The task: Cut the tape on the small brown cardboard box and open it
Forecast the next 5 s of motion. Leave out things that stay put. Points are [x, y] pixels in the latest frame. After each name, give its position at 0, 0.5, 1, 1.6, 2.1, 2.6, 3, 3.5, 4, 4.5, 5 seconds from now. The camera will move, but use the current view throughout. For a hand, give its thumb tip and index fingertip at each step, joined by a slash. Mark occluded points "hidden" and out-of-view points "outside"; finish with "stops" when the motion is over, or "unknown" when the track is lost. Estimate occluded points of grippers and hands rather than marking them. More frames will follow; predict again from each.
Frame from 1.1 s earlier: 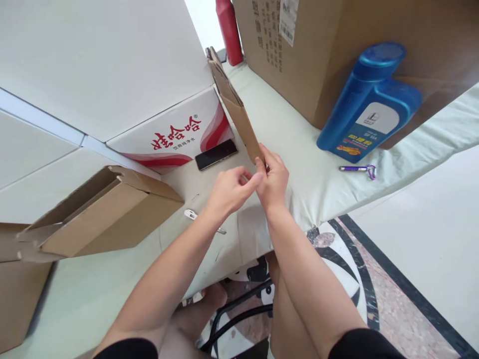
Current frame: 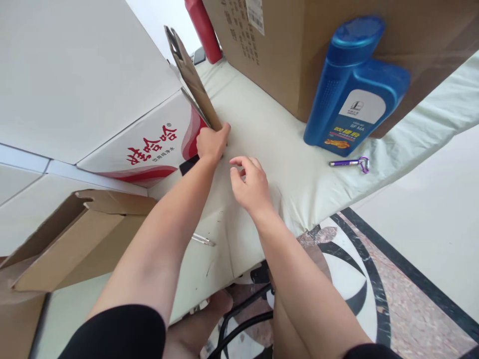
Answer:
flattened brown cardboard box: [195, 82] [244, 118] stops
small taped brown cardboard box: [82, 239] [82, 239] [82, 239] [50, 286] [56, 324] [20, 357] [32, 346] [34, 346] [46, 335] [67, 325] [100, 305]
left hand: [224, 127]/[219, 141] [153, 248]/[157, 273] [61, 317]/[89, 324] outside/[39, 307] outside/[8, 330] outside/[11, 327] outside/[8, 327] outside/[21, 312] outside/[60, 311] [43, 320]/[39, 302] [51, 311]/[70, 295]
right hand: [233, 170]/[227, 164] [215, 187]/[211, 183] [184, 237]/[184, 231] unknown

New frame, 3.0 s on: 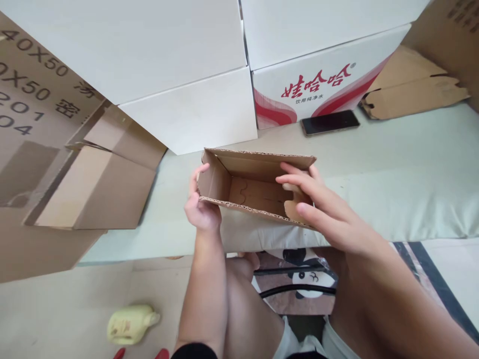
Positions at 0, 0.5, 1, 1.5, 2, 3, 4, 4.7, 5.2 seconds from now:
small taped brown cardboard box: [256, 186] [255, 188] [258, 185] [264, 188] stops
white utility knife: [308, 184] [308, 184] [308, 184] [308, 184] [308, 184] [299, 161] [310, 163] stops
left hand: [194, 191]/[207, 167] [188, 182]/[207, 163] [179, 196]/[229, 179] [224, 178]/[206, 165] [223, 175]/[226, 172] stops
right hand: [290, 202]/[272, 187] [296, 208]/[270, 220] [284, 215]/[276, 178] [299, 203]/[320, 152] [321, 178]/[307, 175] [306, 174]/[298, 178] stops

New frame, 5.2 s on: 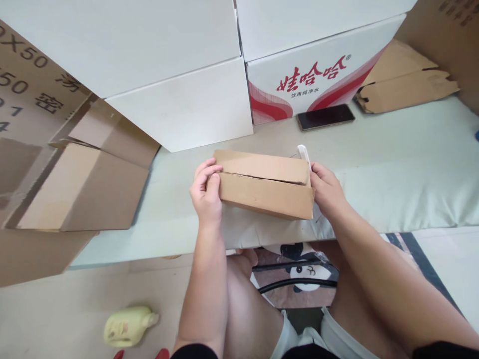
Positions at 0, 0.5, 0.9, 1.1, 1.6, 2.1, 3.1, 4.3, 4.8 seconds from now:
small taped brown cardboard box: [263, 183] [263, 184] [264, 184] [265, 184] [273, 186] [272, 186] [267, 188] [272, 148] [252, 177]
white utility knife: [305, 158] [305, 158] [306, 157] [306, 158] [312, 153] [322, 152] [331, 190] [354, 173] [310, 177]
left hand: [216, 173]/[222, 170] [216, 173]/[222, 170] [216, 172]/[222, 170] [218, 173]/[223, 170] [216, 178]/[226, 175] [225, 179]/[228, 176] [223, 181]/[228, 178] [200, 175]/[212, 164] [218, 179]/[238, 174]
right hand: [302, 170]/[297, 174] [302, 170]/[297, 174] [302, 169]/[297, 173] [302, 169]/[298, 173] [307, 164]/[302, 170] [310, 163]/[312, 164] [311, 185]/[304, 172] [317, 177]/[317, 155] [287, 181]/[292, 166]

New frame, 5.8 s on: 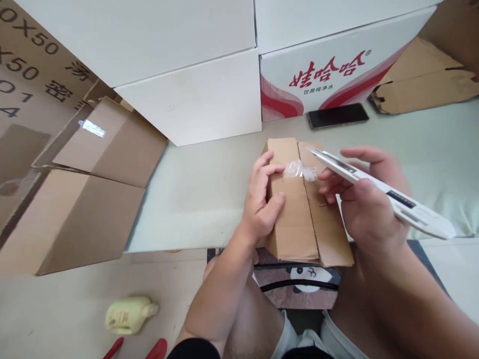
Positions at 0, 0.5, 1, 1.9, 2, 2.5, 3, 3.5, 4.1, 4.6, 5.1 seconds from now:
white utility knife: [382, 193] [364, 204] [355, 209] [356, 220] [358, 222] [370, 225] [336, 213] [336, 215] [336, 215] [338, 215] [340, 215]
right hand: [352, 176]/[339, 160] [322, 186]/[320, 178] [323, 188]/[319, 184] [325, 199]/[325, 201] [327, 201]/[327, 206] [331, 200]/[329, 193] [308, 199]/[307, 189] stops

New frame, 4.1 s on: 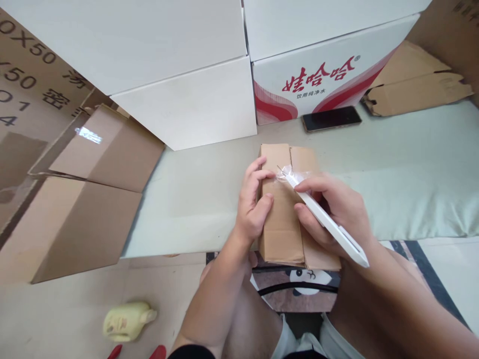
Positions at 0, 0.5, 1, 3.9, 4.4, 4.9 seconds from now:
white utility knife: [326, 219] [327, 220] [330, 220] [326, 179] [322, 164] [321, 168]
right hand: [299, 202]/[297, 195] [299, 203]/[296, 196] [301, 202]/[298, 195] [321, 181]/[318, 170] [313, 186]/[310, 176] [311, 189]/[307, 182]

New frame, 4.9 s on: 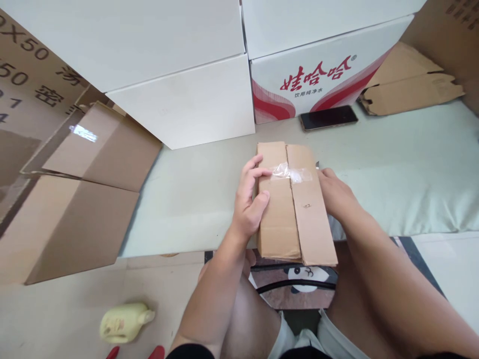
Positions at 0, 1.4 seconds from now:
small taped brown cardboard box: [293, 202] [283, 205]
white utility knife: [318, 167] [317, 196]
left hand: [270, 194]/[272, 177] [260, 192]/[264, 174]
right hand: [308, 188]/[305, 181] [293, 188]/[294, 182]

